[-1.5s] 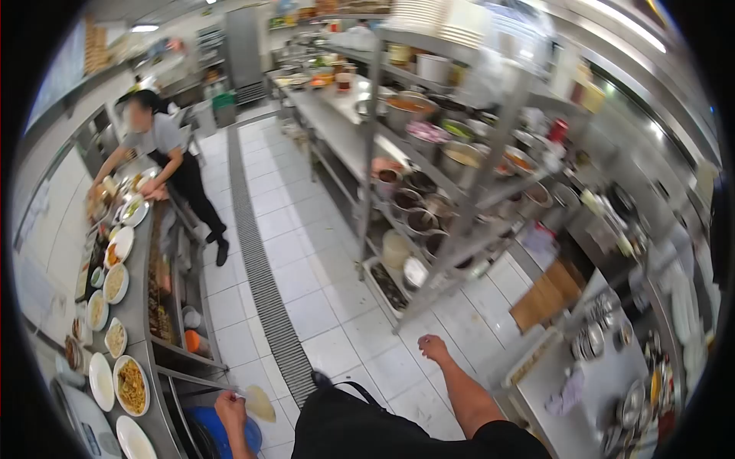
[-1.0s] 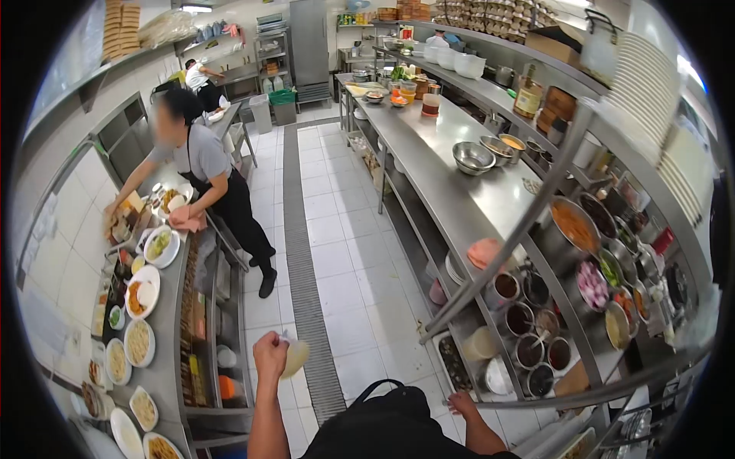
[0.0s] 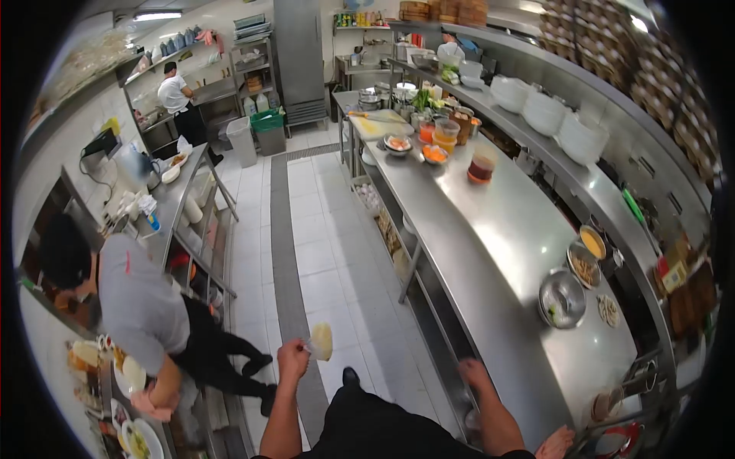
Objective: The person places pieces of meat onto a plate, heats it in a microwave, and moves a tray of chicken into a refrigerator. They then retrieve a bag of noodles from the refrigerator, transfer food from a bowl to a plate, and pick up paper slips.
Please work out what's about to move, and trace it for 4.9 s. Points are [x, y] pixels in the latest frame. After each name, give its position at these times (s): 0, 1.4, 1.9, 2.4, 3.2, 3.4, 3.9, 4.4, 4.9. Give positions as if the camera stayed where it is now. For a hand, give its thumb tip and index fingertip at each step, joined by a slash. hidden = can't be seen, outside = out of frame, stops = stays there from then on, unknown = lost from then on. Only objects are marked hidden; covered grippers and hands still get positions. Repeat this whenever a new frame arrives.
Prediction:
clear bag of noodles: [320, 342] [327, 91] [349, 89] [352, 92] hidden hidden hidden hidden hidden
square white bowl: hidden hidden hidden hidden hidden hidden [513, 161] [495, 239] [508, 239]
steel colander: [583, 266] [583, 266] [583, 266] [583, 266] [583, 266] [583, 266] [583, 266] [576, 270] [568, 237]
fried meat pieces: [583, 269] [583, 269] [583, 269] [583, 269] [583, 269] [583, 269] [583, 269] [576, 265] [569, 234]
left hand: [306, 346]/[302, 346] [329, 89]/[330, 90] [344, 92]/[345, 92] [339, 204]/[342, 206] [540, 97]/[540, 79] [562, 103]/[561, 98] [493, 155]/[492, 149] [486, 257]/[490, 251] [490, 224]/[492, 216]
right hand: [460, 365]/[460, 366] [369, 224]/[371, 231] [334, 211]/[335, 217] [321, 239]/[319, 241] [395, 307]/[398, 312] [418, 325]/[420, 329] [583, 288]/[585, 296] [604, 275]/[599, 276] [588, 249]/[587, 253]

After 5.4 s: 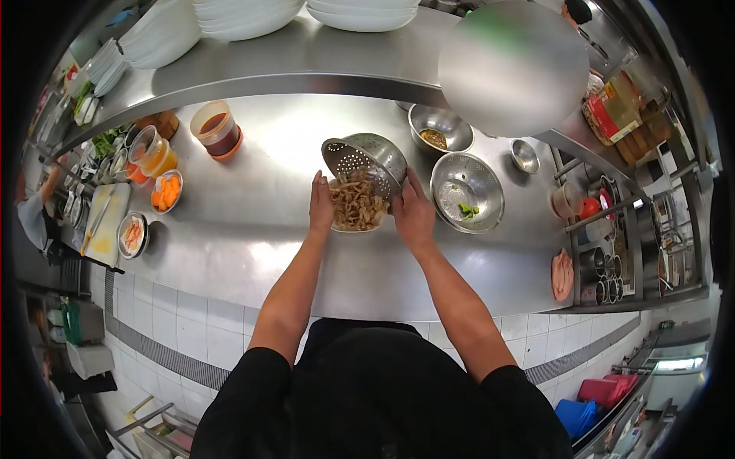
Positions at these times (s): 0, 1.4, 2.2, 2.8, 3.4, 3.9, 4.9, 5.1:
square white bowl: [356, 209] [361, 216] [507, 364] [534, 436] outside outside hidden hidden
steel colander: [365, 163] [443, 128] [443, 128] hidden hidden hidden hidden hidden
fried meat pieces: [357, 203] [362, 214] [518, 373] [542, 443] outside outside hidden hidden
left hand: [321, 175]/[321, 168] [342, 237]/[341, 223] [437, 284]/[433, 271] [557, 414]/[564, 409] [546, 365]/[543, 362] [564, 352]/[559, 349] [632, 305]/[631, 302] [639, 290]/[637, 288]
right hand: [399, 192]/[404, 183] [389, 218]/[389, 201] [514, 386]/[515, 377] [528, 452]/[529, 448] outside outside [590, 389]/[588, 389] [604, 371]/[602, 371]

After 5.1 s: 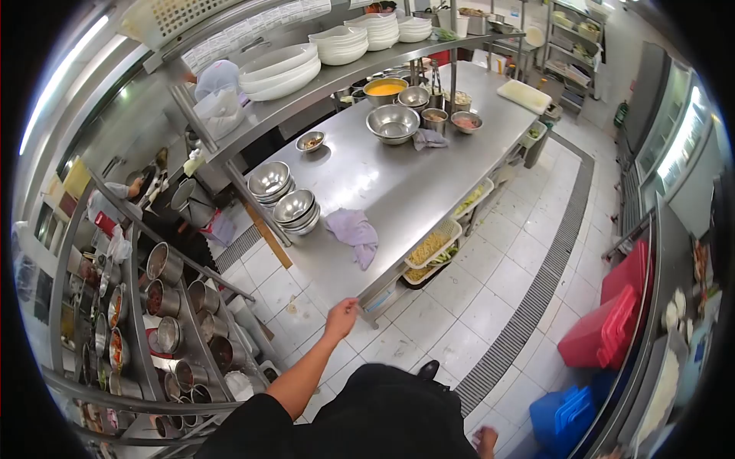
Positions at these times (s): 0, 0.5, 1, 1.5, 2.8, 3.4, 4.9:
lavender cloth: [354, 233] [352, 221] stops
white paper order slips: [253, 32] [253, 32] [253, 32] [323, 7] [238, 57] [205, 114] hidden
left hand: [356, 305]/[356, 299] [381, 236]/[364, 223] [372, 149]/[362, 145] [366, 1]/[355, 3] [245, 58]/[241, 60] [227, 101]/[215, 105] [446, 293]/[438, 294]
right hand: [486, 420]/[481, 423] [503, 251]/[501, 251] [447, 128]/[443, 135] outside [249, 44]/[243, 44] [206, 106]/[205, 108] [508, 237]/[507, 237]

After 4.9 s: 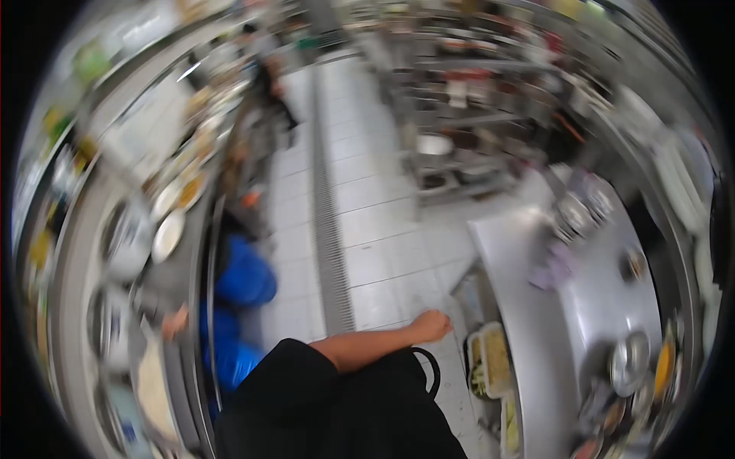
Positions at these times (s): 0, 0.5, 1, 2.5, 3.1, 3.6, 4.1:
white plate with rice: [169, 234] [169, 234] [168, 236] [610, 278] stops
left hand: [443, 325]/[446, 319] [197, 252]/[202, 252] [178, 255]/[179, 254] [388, 355]/[385, 351] [186, 227]/[190, 229] [163, 211]/[166, 211] [168, 220]/[172, 222]
right hand: [446, 442]/[447, 441] [438, 394]/[439, 395] [385, 369]/[388, 368] [417, 438]/[416, 436] [382, 364]/[388, 359] [331, 310]/[338, 307] [313, 333]/[322, 334]

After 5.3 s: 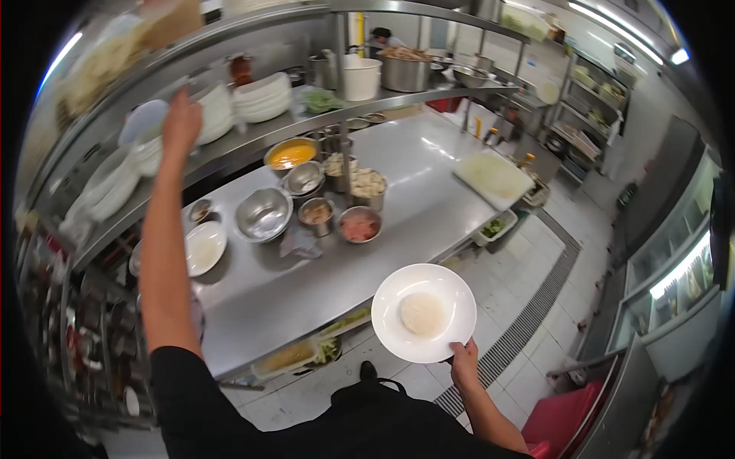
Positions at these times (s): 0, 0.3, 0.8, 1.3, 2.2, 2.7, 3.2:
white plate with rice: [424, 313] [449, 257] [458, 199] [460, 193] stops
small white dish: hidden [181, 91] [319, 123] [425, 164] stops
left hand: [194, 104]/[185, 90] [190, 93]/[184, 94] [165, 131]/[155, 120] [427, 174]/[420, 175] [459, 247]/[457, 238] [409, 302]/[407, 296] [203, 312]/[190, 308]
right hand: [453, 342]/[453, 328] [466, 287]/[467, 278] [473, 214]/[472, 212] [497, 224]/[492, 227] [483, 414]/[479, 420] [534, 367]/[530, 370] [493, 379]/[491, 381]

